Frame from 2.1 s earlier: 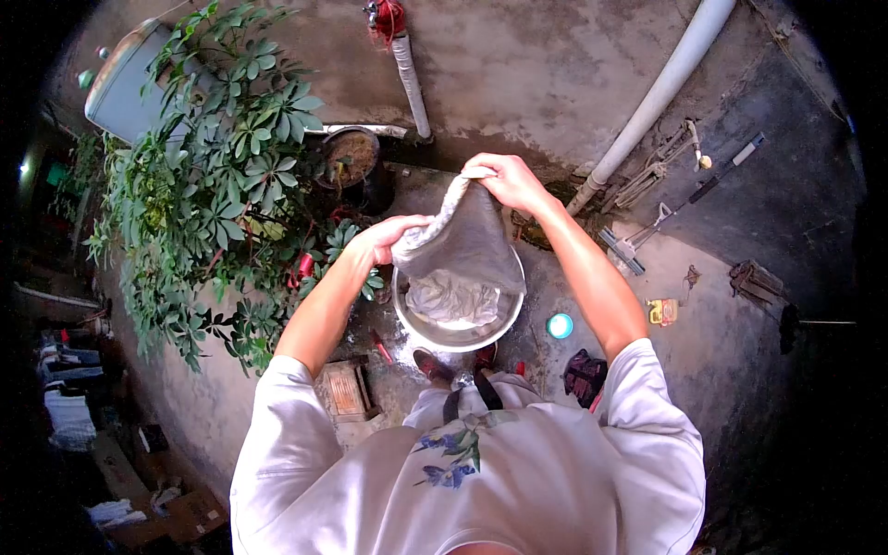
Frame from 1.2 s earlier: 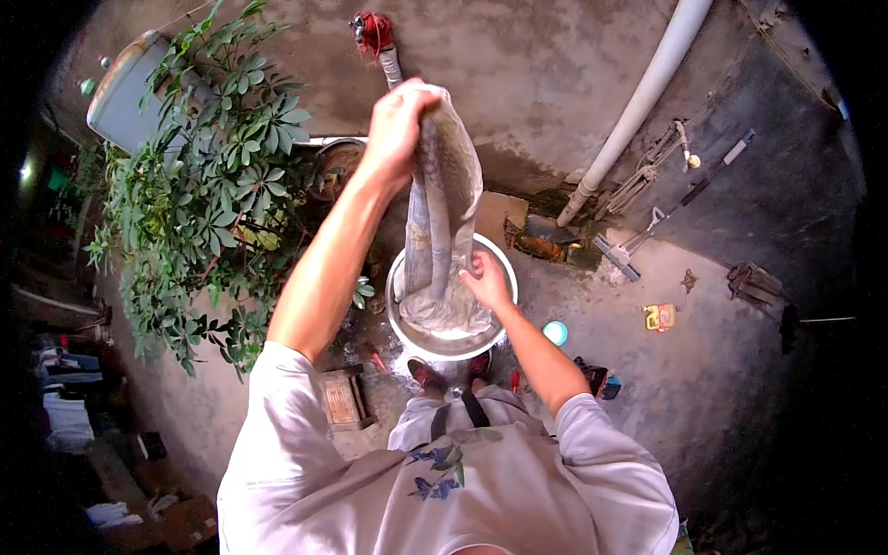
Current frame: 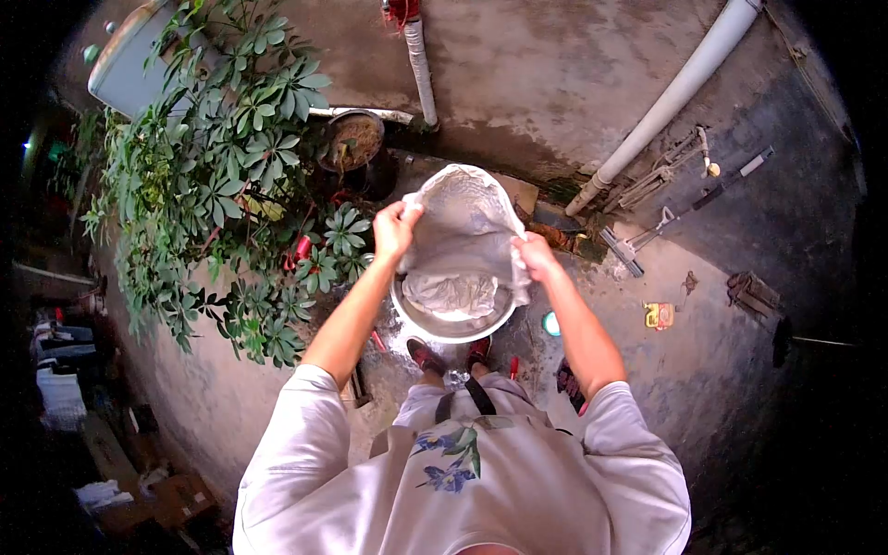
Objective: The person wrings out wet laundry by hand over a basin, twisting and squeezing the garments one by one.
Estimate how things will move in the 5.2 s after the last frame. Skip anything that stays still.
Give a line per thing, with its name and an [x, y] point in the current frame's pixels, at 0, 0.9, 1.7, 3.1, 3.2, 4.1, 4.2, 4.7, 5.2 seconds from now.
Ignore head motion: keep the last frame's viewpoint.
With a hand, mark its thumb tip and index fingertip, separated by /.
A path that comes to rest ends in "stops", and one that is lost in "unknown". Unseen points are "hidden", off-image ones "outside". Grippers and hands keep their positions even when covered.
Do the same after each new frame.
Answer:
pale grey-beige patterned cloth: [461, 229] [441, 267] [432, 265] [400, 232] [400, 233] [428, 204] [441, 199] [448, 211] [453, 229]
left hand: [420, 209]/[414, 209] [439, 255]/[442, 242] [412, 244]/[417, 244] [337, 224]/[340, 211] [334, 217]/[333, 198] [381, 192]/[371, 189] [397, 214]/[397, 196] [440, 175]/[452, 169] [435, 181]/[439, 186]
right hand: [511, 239]/[510, 240] [468, 232]/[461, 232] [434, 230]/[433, 228] [484, 183]/[474, 189] [486, 190]/[478, 189] [471, 123]/[465, 145] [470, 119]/[478, 144] [474, 198]/[486, 199] [468, 189]/[477, 196]

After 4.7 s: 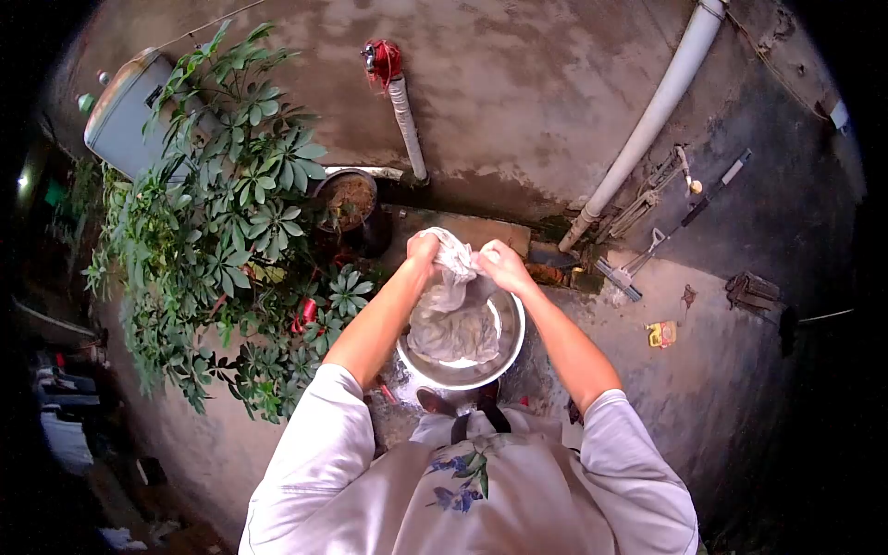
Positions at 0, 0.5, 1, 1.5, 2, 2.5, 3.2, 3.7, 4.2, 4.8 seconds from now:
pale grey-beige patterned cloth: [450, 272] [455, 289] [464, 311] [455, 263] [418, 247] [490, 233] [493, 254] [554, 208] [523, 185] [549, 152]
left hand: [439, 238]/[449, 231] [435, 244]/[438, 249] [467, 272]/[475, 261] [406, 232]/[397, 210] [461, 299]/[422, 257] [414, 226]/[409, 218] [489, 226]/[498, 212] [542, 197]/[558, 170] [484, 198]/[497, 219] [512, 138]/[528, 133]
right hand: [472, 258]/[484, 257] [467, 251]/[475, 256] [455, 313]/[476, 262] [455, 246]/[456, 234] [396, 219]/[398, 197] [571, 235]/[558, 226] [448, 295]/[507, 257] [539, 222]/[554, 216] [564, 177]/[551, 164] [568, 166]/[556, 167]

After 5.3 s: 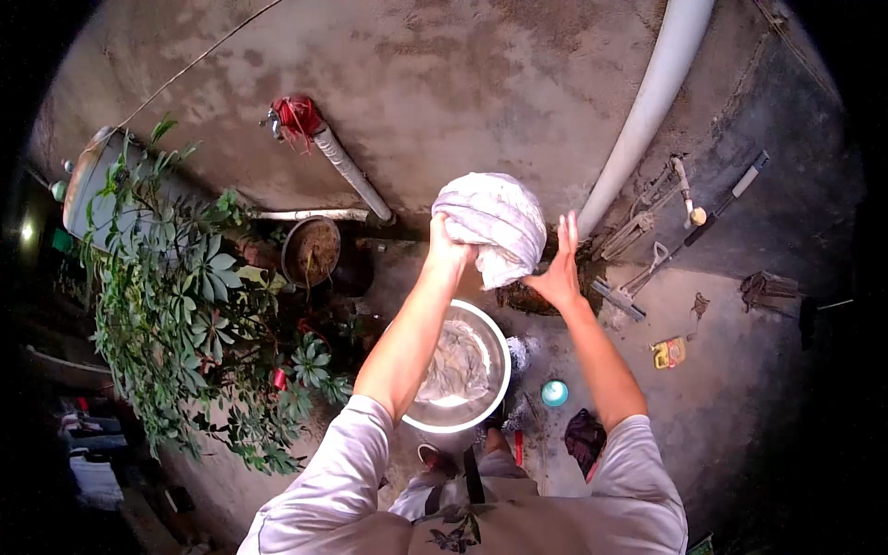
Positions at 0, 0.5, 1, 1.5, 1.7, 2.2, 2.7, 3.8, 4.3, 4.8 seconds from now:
pale grey-beige patterned cloth: [493, 222] [495, 198] [511, 174] [514, 190] [509, 192] [504, 189] [515, 217] [483, 190] [502, 158] [486, 197]
left hand: [443, 202]/[468, 193] [453, 183]/[479, 175] [494, 173]/[482, 149] [470, 172]/[478, 164] [460, 162]/[475, 157] [464, 170]/[436, 167] [474, 205]/[498, 197] [446, 177]/[471, 163] [493, 169]/[463, 133] [459, 185]/[461, 176]
right hand: [519, 271]/[560, 221] [504, 220]/[531, 176] [555, 162]/[533, 162] [562, 189]/[544, 188] [553, 231]/[584, 209] [526, 217]/[543, 203] [534, 227]/[589, 189] [493, 243]/[525, 179] [555, 160]/[524, 148] [528, 178]/[503, 184]

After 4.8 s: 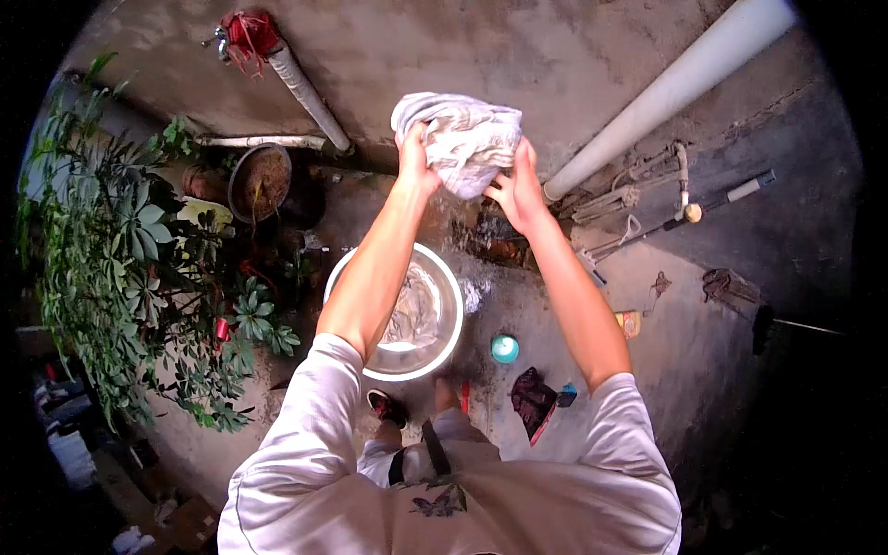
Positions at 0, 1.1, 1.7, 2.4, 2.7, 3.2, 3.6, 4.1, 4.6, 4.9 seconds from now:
pale grey-beige patterned cloth: [465, 139] [479, 103] [474, 122] [482, 99] [492, 91] [496, 103] [485, 125] [475, 158] [481, 139] [493, 144]
left hand: [432, 120]/[436, 109] [471, 95]/[431, 77] [436, 107]/[437, 103] [434, 90]/[452, 76] [473, 87]/[453, 70] [488, 96]/[460, 74] [464, 110]/[445, 78] [426, 113]/[465, 123] [451, 127]/[427, 101] [475, 144]/[449, 91]
right hand: [525, 127]/[487, 126] [480, 144]/[531, 105] [479, 144]/[514, 95] [489, 126]/[538, 63] [520, 95]/[514, 93] [520, 101]/[497, 97] [537, 122]/[498, 110] [500, 189]/[509, 131] [539, 123]/[503, 112] [550, 134]/[503, 115]

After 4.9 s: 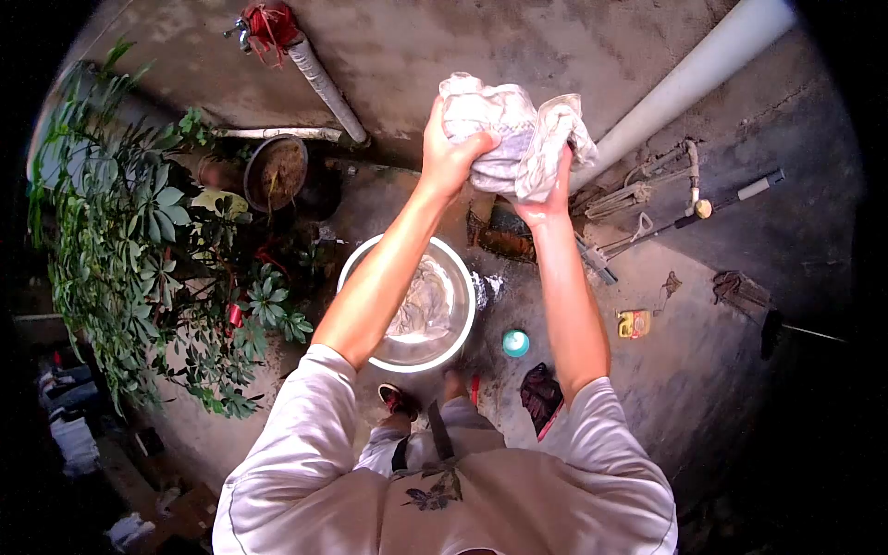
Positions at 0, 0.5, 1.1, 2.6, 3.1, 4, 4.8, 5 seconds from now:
pale grey-beige patterned cloth: [511, 139] [497, 158] [535, 113] [503, 121] [530, 120] [416, 278] [383, 307] [383, 307]
left hand: [494, 137]/[470, 88] [427, 105]/[469, 118] [514, 97]/[503, 94] [523, 149]/[506, 116] [534, 145]/[519, 115] [397, 303]/[388, 279] [397, 351]/[392, 345] [393, 356]/[389, 353]
right hand: [564, 130]/[520, 113] [500, 171]/[545, 111] [541, 78]/[537, 68] [529, 120]/[523, 110] [562, 115]/[537, 105] [427, 287]/[422, 274] [429, 313]/[435, 313] [424, 311]/[430, 314]

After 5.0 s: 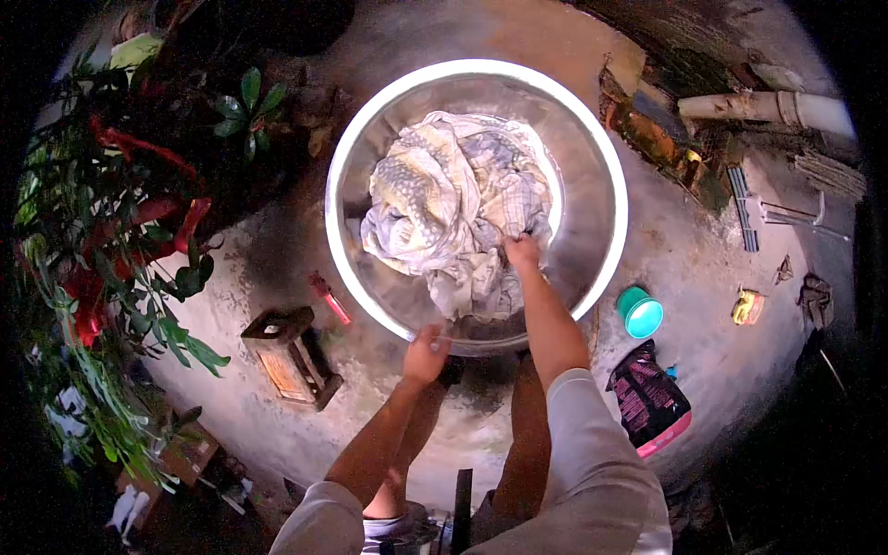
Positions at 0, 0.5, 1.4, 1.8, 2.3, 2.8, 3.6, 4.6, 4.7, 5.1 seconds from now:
pale grey-beige patterned cloth: [505, 205] [550, 282] hidden hidden hidden hidden hidden hidden hidden hidden
left hand: [447, 341]/[438, 329] [456, 398]/[458, 393] unknown
right hand: [506, 234]/[515, 240] [580, 291]/[576, 280] unknown

